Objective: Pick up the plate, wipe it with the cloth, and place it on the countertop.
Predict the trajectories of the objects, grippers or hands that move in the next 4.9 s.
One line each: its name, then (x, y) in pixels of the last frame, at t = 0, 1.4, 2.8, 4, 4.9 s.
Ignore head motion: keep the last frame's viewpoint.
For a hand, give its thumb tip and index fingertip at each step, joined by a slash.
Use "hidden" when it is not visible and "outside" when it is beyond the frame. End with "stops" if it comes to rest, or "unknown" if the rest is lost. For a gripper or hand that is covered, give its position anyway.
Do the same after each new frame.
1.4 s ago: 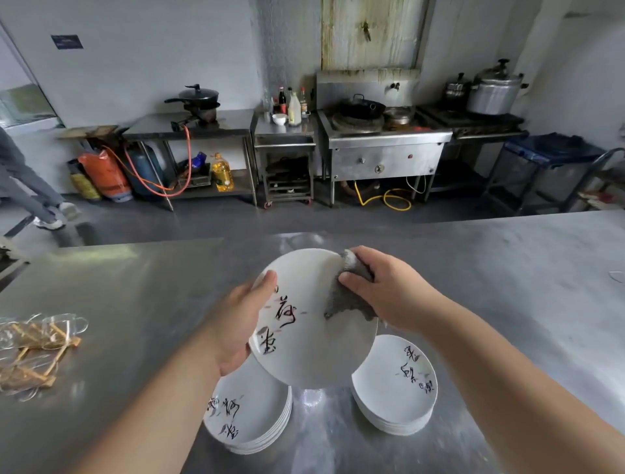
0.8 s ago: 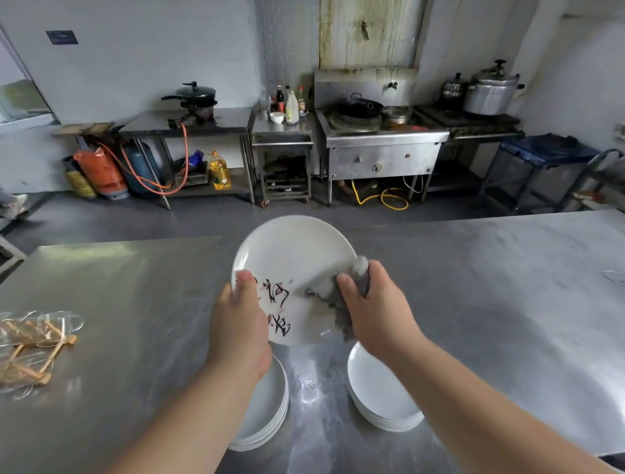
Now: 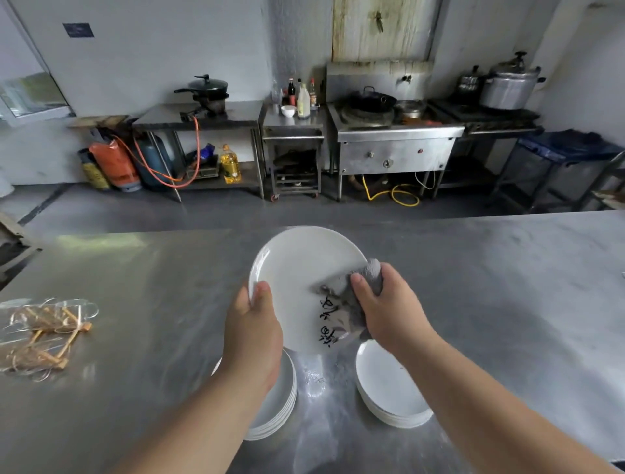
white plate with calligraphy: (309, 289) (323, 295) (345, 321) (364, 313) (346, 280)
gray cloth: (348, 296) (347, 274) (343, 270) (375, 260) (395, 283)
left hand: (258, 281)/(274, 281) (300, 275)/(326, 267) (319, 287)/(345, 279) (334, 286)/(359, 278) (306, 262)/(343, 258)
right hand: (355, 274)/(362, 281) (345, 275)/(353, 237) (341, 262)/(327, 228) (367, 257)/(359, 217) (386, 276)/(401, 233)

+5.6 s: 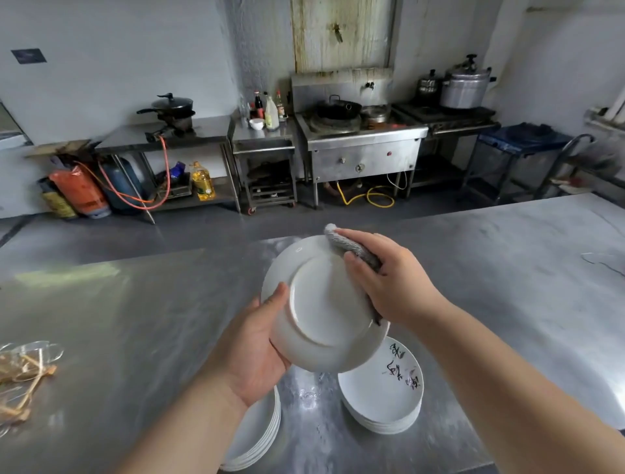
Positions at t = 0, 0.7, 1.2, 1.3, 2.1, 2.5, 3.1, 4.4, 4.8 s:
white plate with calligraphy: (325, 304) (336, 265) (378, 339) (387, 360) (398, 358) (390, 372) (380, 379) stops
white plate with calligraphy: (244, 422) (244, 422) (244, 422) (244, 422) (244, 422) (244, 422) (244, 422) (199, 342) (220, 318)
gray cloth: (357, 256) (375, 271) (457, 358) (468, 380) (434, 352) (425, 367) (406, 364) (275, 346) (243, 293)
left hand: (289, 282)/(311, 275) (299, 258)/(353, 261) (335, 312)/(353, 316) (349, 327)/(358, 339) (355, 356)/(350, 343) (348, 366)/(342, 363) (331, 366)/(318, 359) (184, 358)/(186, 343) (212, 338)/(218, 304)
right hand: (349, 256)/(338, 228) (346, 295)/(370, 249) (422, 320)/(435, 345) (431, 347)/(446, 373) (427, 350)/(423, 340) (424, 370)/(418, 358) (399, 358)/(400, 356) (269, 340)/(270, 339) (213, 347)/(244, 283)

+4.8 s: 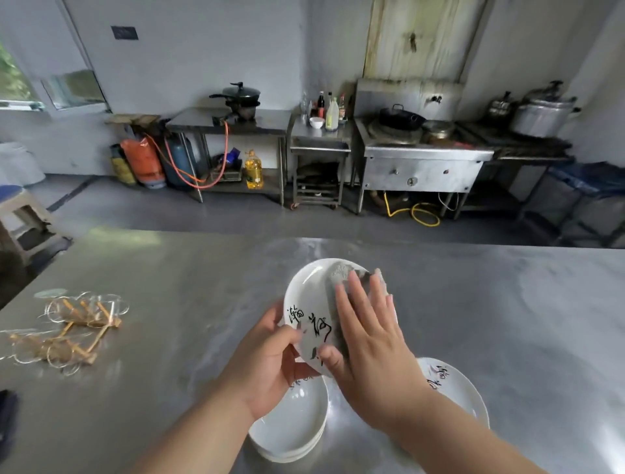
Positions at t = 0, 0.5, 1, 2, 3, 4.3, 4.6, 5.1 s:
white plate with calligraphy: (334, 316) (391, 311) (393, 309) (394, 299) (424, 315) (403, 301) (395, 312) (391, 292)
gray cloth: (347, 293) (385, 298) (409, 290) (434, 308) (422, 302) (449, 310) (435, 289) (443, 274)
left hand: (305, 331)/(311, 298) (352, 337)/(369, 299) (356, 335)/(371, 293) (362, 319)/(374, 281) (394, 340)/(405, 293) (382, 340)/(380, 287) (359, 305)/(384, 296) (372, 323)/(378, 282)
right hand: (319, 342)/(341, 283) (361, 373)/(353, 300) (387, 364)/(380, 286) (402, 379)/(402, 300) (392, 376)/(392, 297) (425, 332)/(442, 293) (437, 310)/(425, 264) (424, 306)/(436, 254)

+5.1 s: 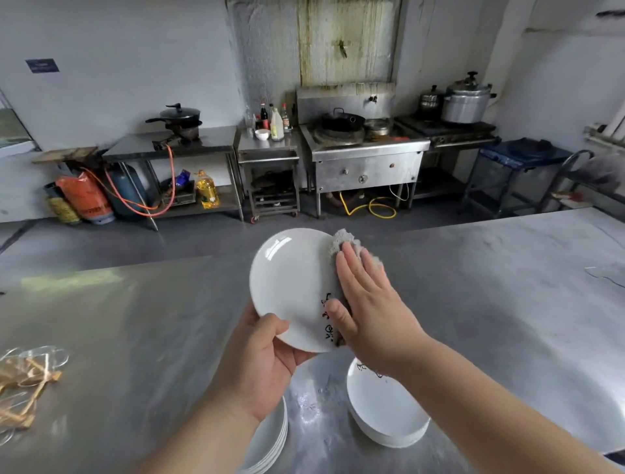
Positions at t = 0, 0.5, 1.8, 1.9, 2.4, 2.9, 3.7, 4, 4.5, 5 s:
white plate with calligraphy: (308, 290) (303, 282) (311, 307) (313, 309) (297, 317) (298, 323) (262, 355) (193, 368) (140, 354) (124, 320)
gray cloth: (347, 266) (350, 280) (367, 335) (364, 328) (370, 315) (321, 277) (244, 283) (194, 293) (163, 302) (143, 297)
left hand: (289, 324)/(295, 284) (298, 315)/(299, 280) (259, 309)/(271, 328) (283, 318)/(281, 310) (260, 315)/(268, 287) (274, 320)/(274, 285) (245, 340)/(258, 309) (184, 356)/(196, 316) (109, 348)/(139, 316) (94, 327)/(108, 299)
right hand: (328, 298)/(344, 248) (332, 308)/(344, 269) (373, 275)/(355, 297) (376, 269)/(356, 298) (372, 281)/(364, 274) (288, 319)/(306, 255) (216, 303)/(219, 281) (143, 359)/(159, 303) (126, 325)/(164, 284) (125, 315)/(154, 280)

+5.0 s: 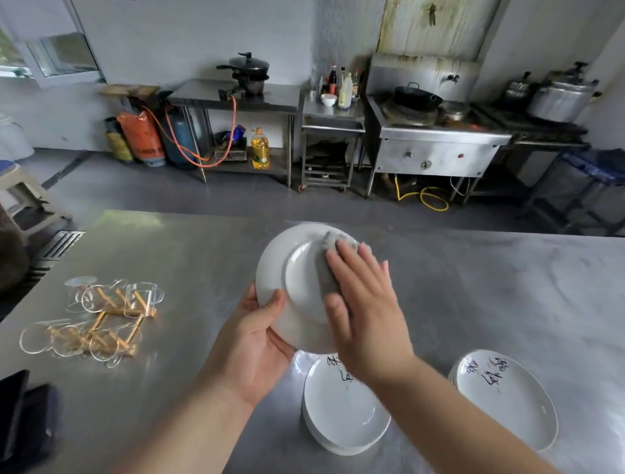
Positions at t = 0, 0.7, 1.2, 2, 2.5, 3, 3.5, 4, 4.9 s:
white plate with calligraphy: (314, 287) (323, 275) (356, 267) hidden hidden outside (624, 426) (612, 379) (538, 403)
gray cloth: (334, 266) (358, 251) (397, 252) hidden hidden (618, 341) outside outside (561, 395)
left hand: (286, 289)/(295, 261) (283, 253)/(319, 248) (331, 267)/(350, 259) unknown
right hand: (329, 284)/(334, 248) (371, 258)/(365, 232) (396, 264)/(403, 235) unknown

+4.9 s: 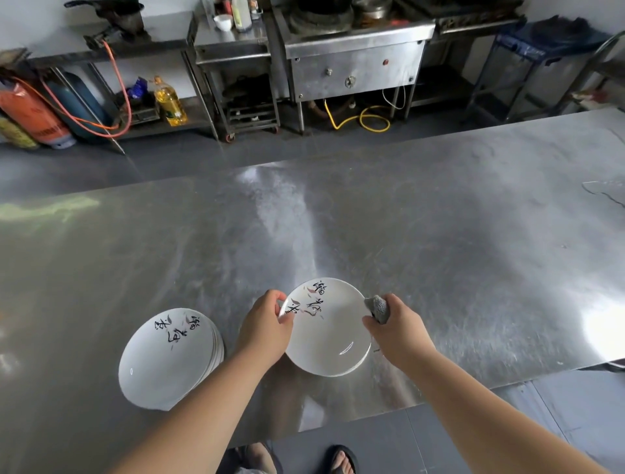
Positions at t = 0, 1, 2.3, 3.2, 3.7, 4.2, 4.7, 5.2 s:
white plate with calligraphy: (326, 326) (226, 361) stops
white plate with calligraphy: (167, 359) (167, 359) (147, 312) (123, 244) (133, 233) (113, 226) (101, 217) (119, 237)
gray cloth: (377, 309) (225, 335) (124, 291) (54, 218) (28, 239) (63, 226) (116, 204) (89, 189)
left hand: (288, 314)/(285, 305) (116, 377)/(109, 373) (82, 341)/(91, 309) (37, 302)/(57, 248) (45, 286)/(65, 244) (18, 281)/(37, 225) (18, 273)/(29, 215) (20, 287)/(54, 232)
right hand: (368, 317)/(374, 312) (217, 344)/(223, 333) (124, 304)/(131, 282) outside/(43, 208) outside/(34, 274) outside/(55, 230) (32, 299)/(105, 195) (47, 273)/(105, 178)

